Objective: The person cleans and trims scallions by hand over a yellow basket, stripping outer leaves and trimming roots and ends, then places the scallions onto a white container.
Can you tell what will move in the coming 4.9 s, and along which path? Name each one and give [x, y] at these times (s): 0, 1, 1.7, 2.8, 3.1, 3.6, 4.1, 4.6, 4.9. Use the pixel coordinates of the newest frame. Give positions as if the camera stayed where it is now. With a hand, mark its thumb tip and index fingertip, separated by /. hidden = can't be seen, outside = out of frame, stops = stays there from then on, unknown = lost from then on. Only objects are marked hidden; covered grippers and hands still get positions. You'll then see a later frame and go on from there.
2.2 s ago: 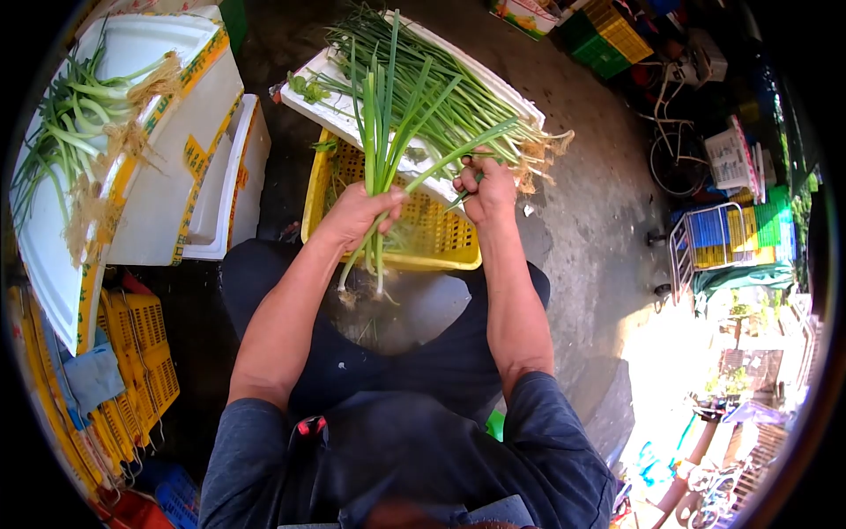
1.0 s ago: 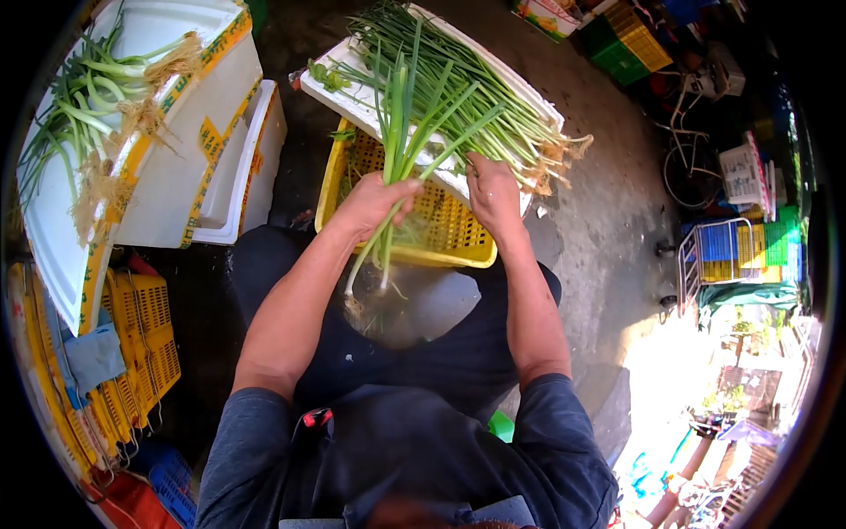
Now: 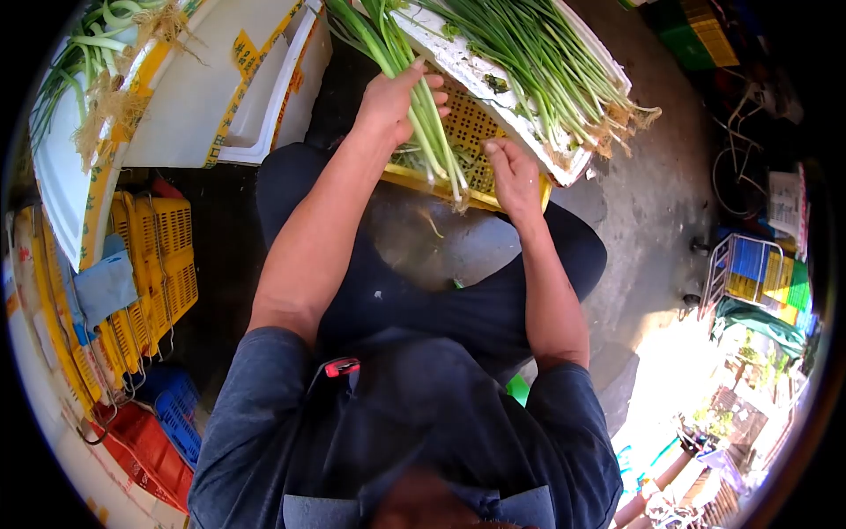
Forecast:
bunch of scallions: [410, 82] [411, 82] outside outside stops
left hand: [421, 64]/[426, 71] [423, 73]/[430, 73] [420, 45]/[463, 38] [439, 44]/[465, 54] [420, 32]/[454, 42] [385, 16]/[424, 25] [387, 22]/[427, 30] stops
right hand: [486, 151]/[490, 143] [459, 163]/[445, 161] [517, 139]/[514, 128] unknown

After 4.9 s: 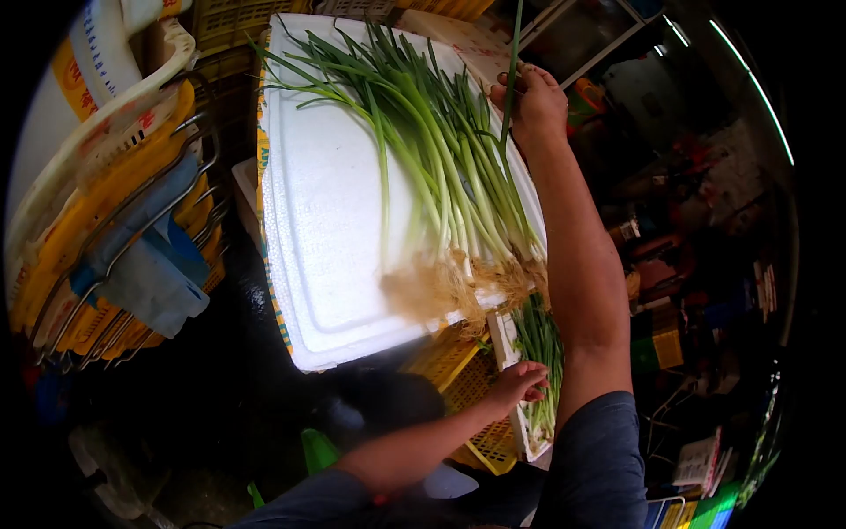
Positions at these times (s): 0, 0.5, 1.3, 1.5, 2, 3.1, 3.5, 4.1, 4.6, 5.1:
small bunch of scallions: hidden hidden hidden hidden hidden hidden [538, 398] [518, 399] [491, 391] [497, 390]
scallion leaf: [513, 69] [542, 45] [575, 22] [572, 21] [564, 35] hidden hidden hidden hidden hidden
left hand: [544, 368]/[546, 372] [544, 371]/[546, 373] [542, 371]/[545, 372] [542, 370]/[544, 372] [540, 368]/[543, 370] [520, 369]/[518, 368] [526, 393]/[519, 392] [531, 402]/[529, 403] [509, 385]/[503, 386] [522, 398]/[517, 401]
right hand: [525, 67]/[516, 68] [561, 38]/[550, 36] [576, 17]/[565, 18] [571, 20]/[562, 23] [575, 28]/[570, 27] [495, 427]/[497, 421] [545, 406]/[548, 403] [529, 415]/[535, 413] [520, 431]/[519, 426] [510, 424]/[504, 424]

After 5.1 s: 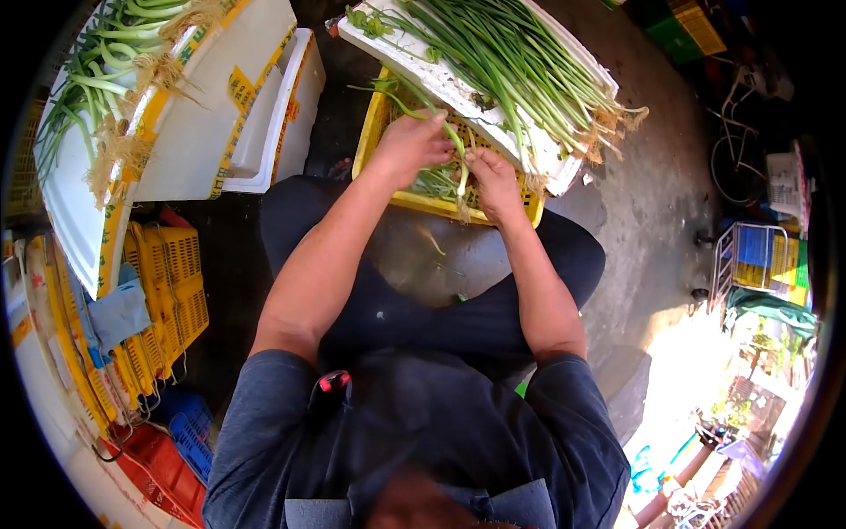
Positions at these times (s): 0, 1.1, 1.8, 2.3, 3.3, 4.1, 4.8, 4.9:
small bunch of scallions: [436, 122] [426, 111] [421, 103] [403, 104] [423, 113] [426, 119] [420, 123] [417, 123]
left hand: [441, 114]/[446, 122] [418, 98]/[432, 100] [431, 104]/[441, 107] [431, 103]/[430, 108] [433, 125]/[436, 128] stops
right hand: [468, 157]/[460, 161] [451, 166]/[447, 168] [458, 179]/[457, 174] [521, 140]/[528, 144] [443, 181]/[444, 175] [431, 184]/[438, 175] [440, 131]/[435, 137] [449, 135]/[442, 139]

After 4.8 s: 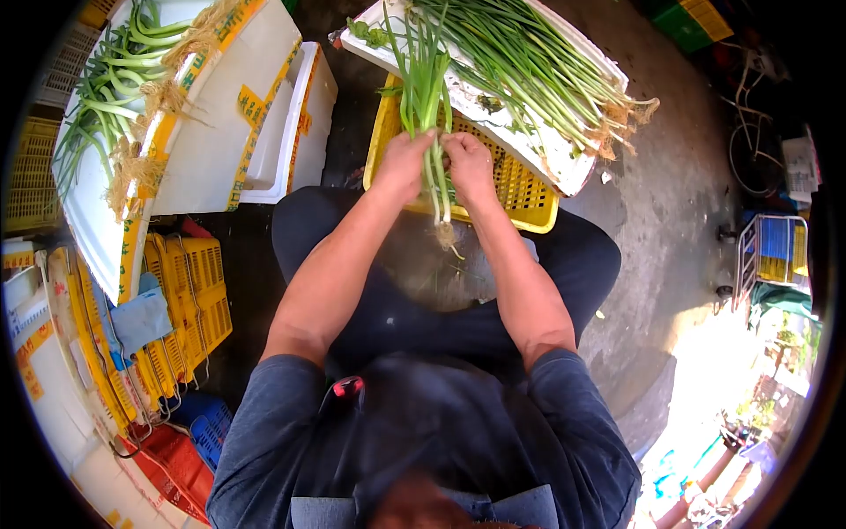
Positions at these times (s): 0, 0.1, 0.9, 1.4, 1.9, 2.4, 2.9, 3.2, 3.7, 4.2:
small bunch of scallions: [427, 130] [424, 130] [402, 121] [416, 115] [425, 120] [429, 126] [405, 121] [398, 118] [370, 107] [399, 100]
scallion leaf: hidden [458, 121] [574, 228] [473, 147] hidden hidden hidden hidden hidden hidden
scallion leaf: hidden hidden hidden hidden [456, 90] [481, 115] [516, 183] [559, 238] [641, 253] hidden
left hand: [433, 131]/[440, 134] [432, 132]/[439, 134] [404, 115]/[415, 118] [417, 120]/[428, 118] [425, 121]/[437, 121] [444, 129]/[447, 127] [421, 117]/[420, 120] [409, 111]/[411, 114] [374, 101]/[379, 103] [412, 111]/[414, 114]
right hand: [446, 137]/[442, 142] [454, 140]/[447, 144] [574, 237]/[560, 237] [479, 170]/[484, 158] [449, 110]/[447, 114] [470, 126]/[467, 129] [497, 200]/[498, 202] [559, 250]/[550, 250] [647, 250]/[641, 248] [473, 163]/[475, 153]

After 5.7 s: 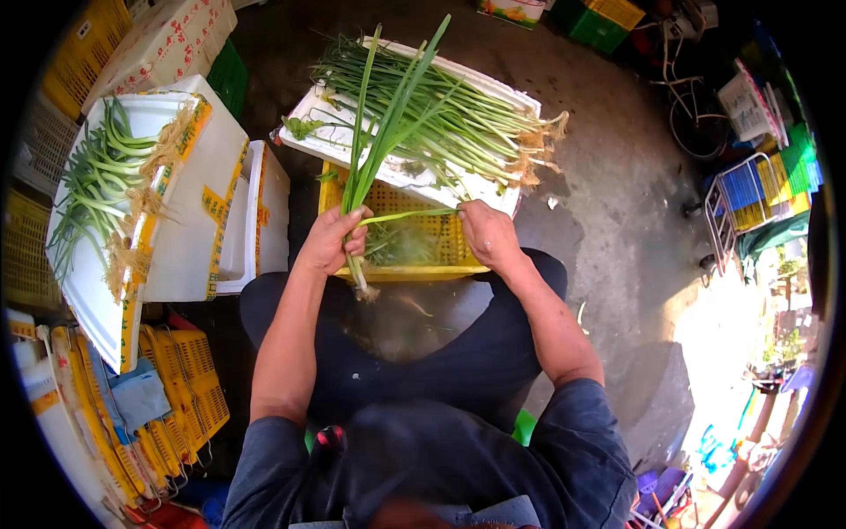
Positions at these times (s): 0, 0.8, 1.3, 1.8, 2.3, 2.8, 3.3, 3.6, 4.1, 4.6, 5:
small bunch of scallions: [360, 188] [393, 185] [356, 213] [333, 239] [316, 243] [325, 249] [327, 256] [322, 261] [274, 254] [261, 252] [260, 254]
left hand: [359, 210]/[366, 216] [372, 217]/[371, 220] [332, 247]/[322, 258] [315, 272]/[300, 279] [299, 275]/[286, 282] [315, 274]/[300, 278] [308, 284]/[293, 288] [302, 290]/[293, 289] [260, 288]/[267, 293] [246, 291]/[258, 295] [244, 292]/[253, 298]
right hand: [468, 216]/[465, 210] [567, 148]/[567, 139] [497, 164]/[489, 156] [458, 187]/[454, 181] [450, 183]/[458, 177] [364, 248]/[361, 239] [410, 201]/[413, 186] [416, 207]/[411, 203] [429, 205]/[433, 204] [391, 212]/[389, 199] [379, 221]/[377, 212]

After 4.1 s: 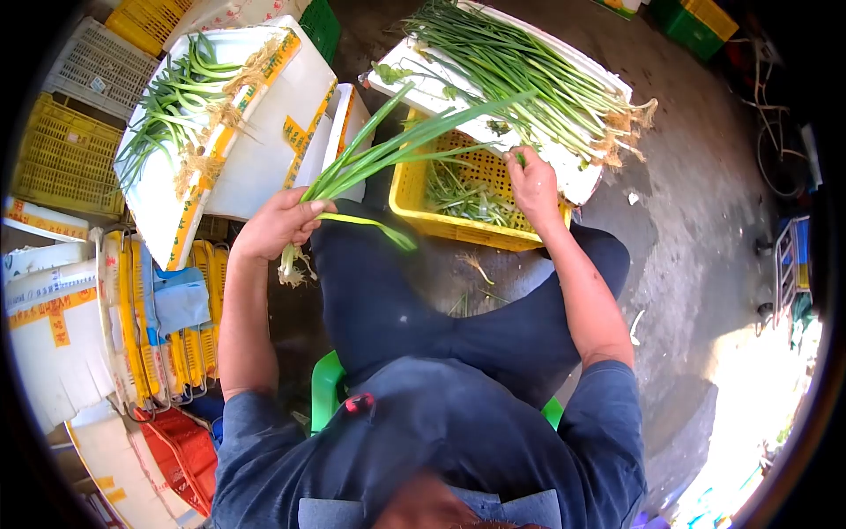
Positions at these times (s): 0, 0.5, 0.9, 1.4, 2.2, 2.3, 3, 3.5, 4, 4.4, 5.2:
small bunch of scallions: [344, 175] [332, 171] [331, 172] [329, 175] [328, 185] [328, 187] [319, 194] [170, 188] [83, 176] [149, 158] [164, 135]
left hand: [323, 203]/[330, 212] [309, 204]/[320, 211] [306, 205]/[315, 214] [305, 207]/[316, 215] [307, 214]/[314, 223] [307, 216]/[314, 225] [301, 220]/[307, 229] [171, 206]/[193, 165] [81, 158]/[89, 157] [154, 148]/[156, 155] [376, 157]/[386, 145]
right hand: [507, 158]/[512, 159] [469, 157]/[468, 145] [455, 165]/[455, 156] [448, 174]/[446, 164] [485, 156]/[483, 157] [496, 155]/[498, 153] [488, 159]/[493, 161] [494, 184]/[500, 187] [494, 199]/[497, 189] [493, 199]/[496, 197] [541, 133]/[544, 133]

